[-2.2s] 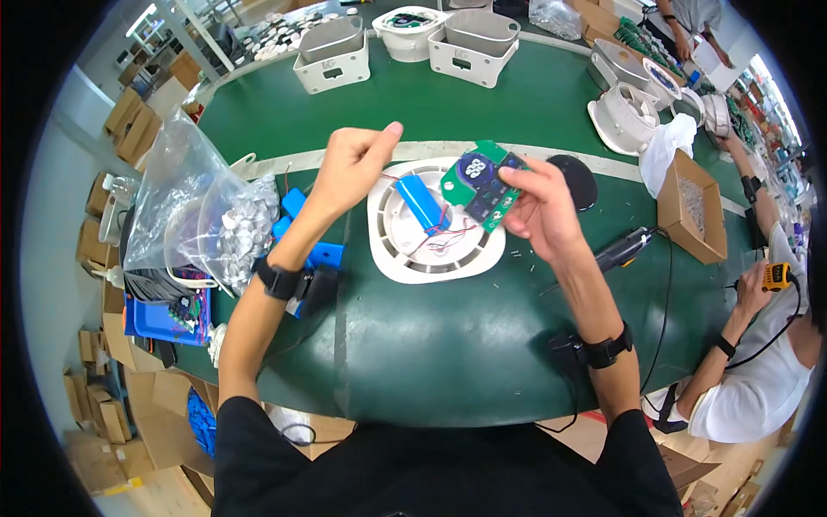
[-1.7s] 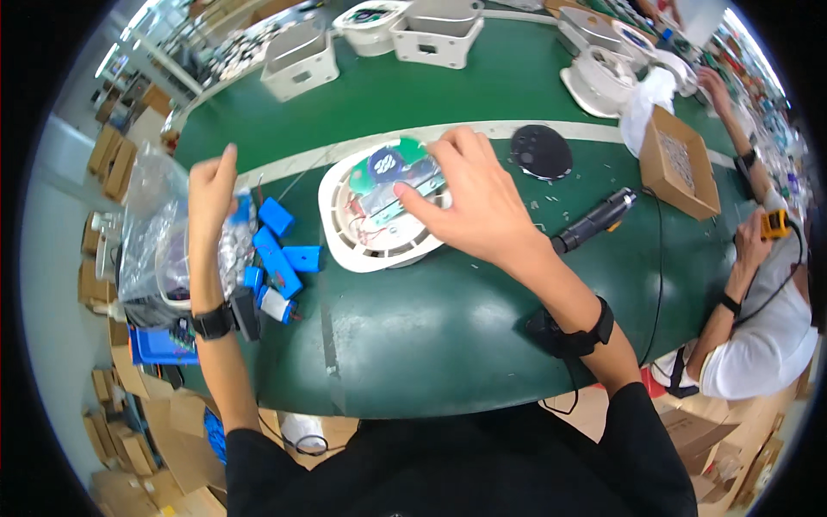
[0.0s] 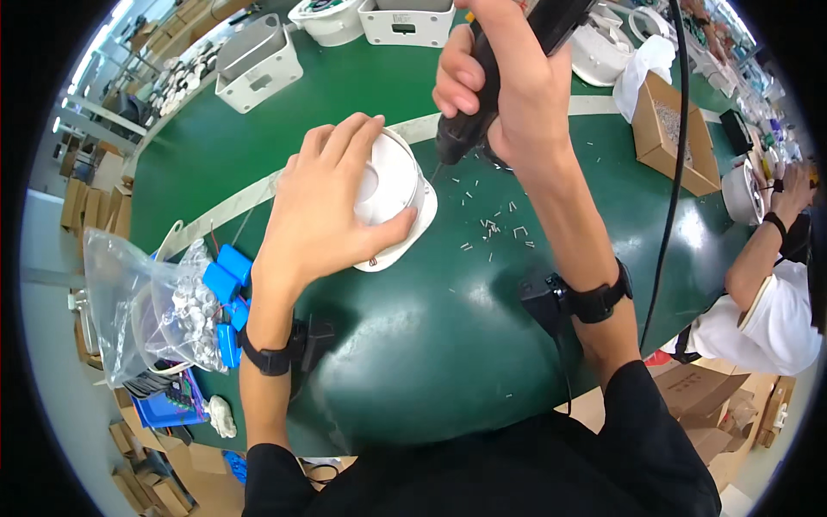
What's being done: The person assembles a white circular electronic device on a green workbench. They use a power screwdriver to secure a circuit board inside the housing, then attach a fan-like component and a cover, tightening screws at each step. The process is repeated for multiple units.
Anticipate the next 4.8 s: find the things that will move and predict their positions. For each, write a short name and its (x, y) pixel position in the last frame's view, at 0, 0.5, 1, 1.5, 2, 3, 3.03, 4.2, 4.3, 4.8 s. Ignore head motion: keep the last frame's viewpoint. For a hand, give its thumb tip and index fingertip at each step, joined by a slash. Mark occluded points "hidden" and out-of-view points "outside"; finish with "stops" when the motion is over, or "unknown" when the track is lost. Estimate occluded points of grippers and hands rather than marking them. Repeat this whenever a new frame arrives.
black power screwdriver: (504, 65) (478, 100) (475, 105) (462, 103) (475, 98) (452, 97) (455, 96) (410, 122) (412, 121) (431, 116)
right hand: outside/(453, 7) outside/(456, 33) outside/(457, 31) outside/(411, 38) outside/(439, 37) outside/(399, 31) outside/(402, 27) (351, 2)/(372, 48) outside/(362, 45) (321, 51)/(342, 56)

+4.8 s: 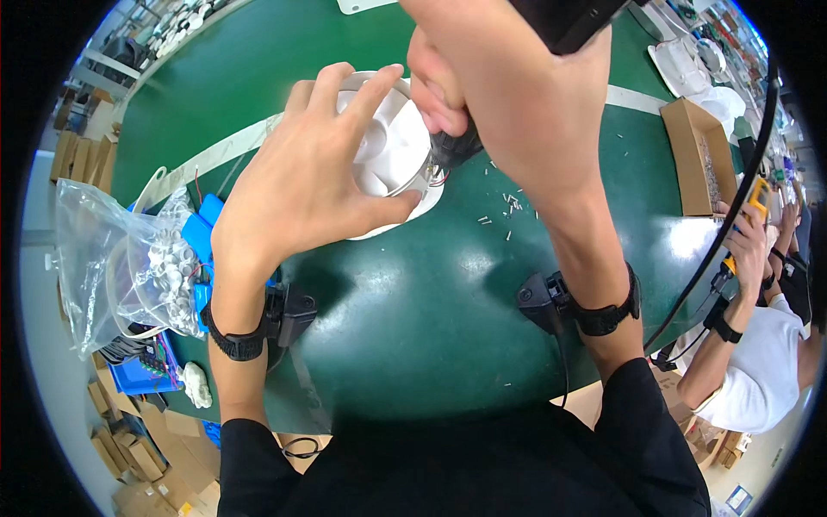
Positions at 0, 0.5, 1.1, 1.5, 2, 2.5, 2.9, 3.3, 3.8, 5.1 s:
white round fan housing: (386, 150) (378, 157) (399, 150) (399, 151) (399, 152) (403, 150) (399, 152) (396, 154) (398, 155) (389, 157)
black power screwdriver: (517, 65) (555, 51) (559, 52) (554, 55) (550, 55) (493, 53) (513, 33) outside (546, 20) (499, 32)
left hand: (393, 188)/(400, 74) (373, 199)/(340, 81) (388, 190)/(395, 68) (379, 188)/(393, 68) (380, 187)/(393, 69) (394, 187)/(392, 76) (392, 191)/(384, 77) (395, 196)/(382, 75) (389, 207)/(392, 65) (385, 193)/(364, 77)

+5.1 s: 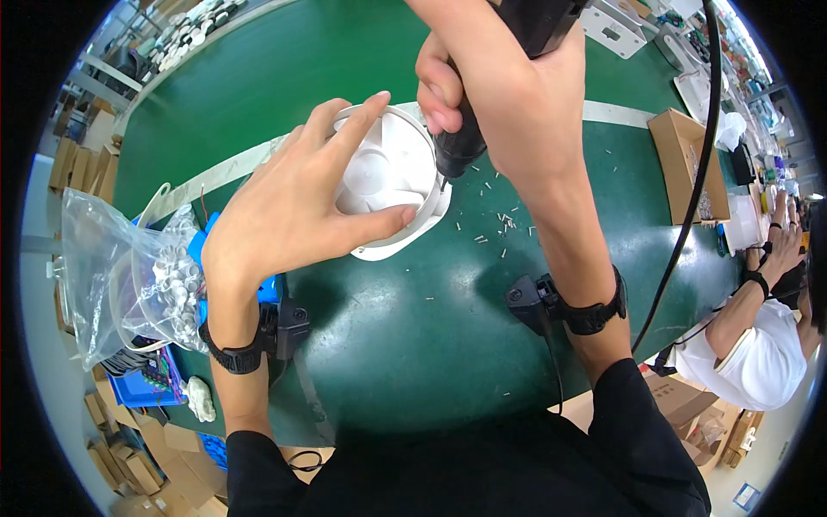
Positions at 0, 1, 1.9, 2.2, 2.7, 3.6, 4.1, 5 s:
white round fan housing: (390, 178) (391, 179) (379, 182) (379, 164) (379, 164) (378, 102) (432, 22) (432, 22)
black power screwdriver: (498, 71) (538, 71) (593, 62) (672, 55) (765, 100) hidden hidden hidden
left hand: (389, 214)/(367, 102) (394, 215)/(377, 106) (330, 190)/(312, 163) (360, 247)/(346, 242) (344, 204)/(330, 204) (360, 126)/(331, 63) (589, 19)/outside (613, 26)/(617, 21)
right hand: outside/(434, 18) outside/(451, 24) outside outside/(602, 11) unknown

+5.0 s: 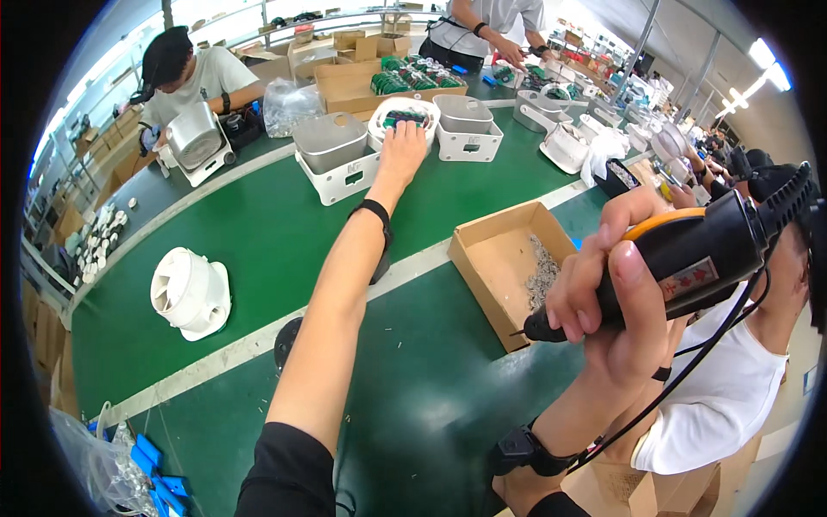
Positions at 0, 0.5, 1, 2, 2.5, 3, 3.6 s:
black power screwdriver: (665, 269) (626, 261) (528, 349) (125, 431) (129, 423) (119, 441) (143, 414)
white round fan housing with circuit board: (403, 125) (417, 141) (206, 451) (204, 430) (205, 429) (206, 429) (196, 432)
left hand: (415, 145)/(417, 136) (408, 112)/(409, 106) (163, 441)/(153, 435) (241, 470)/(193, 393) (244, 469)/(193, 392) (241, 465)/(196, 395) (237, 455)/(208, 405)
right hand: (617, 231)/(608, 225) (638, 201)/(605, 200) (584, 250)/(470, 230) (62, 337)/(98, 419) (59, 330)/(96, 409) (62, 365)/(105, 439) (80, 353)/(114, 366)

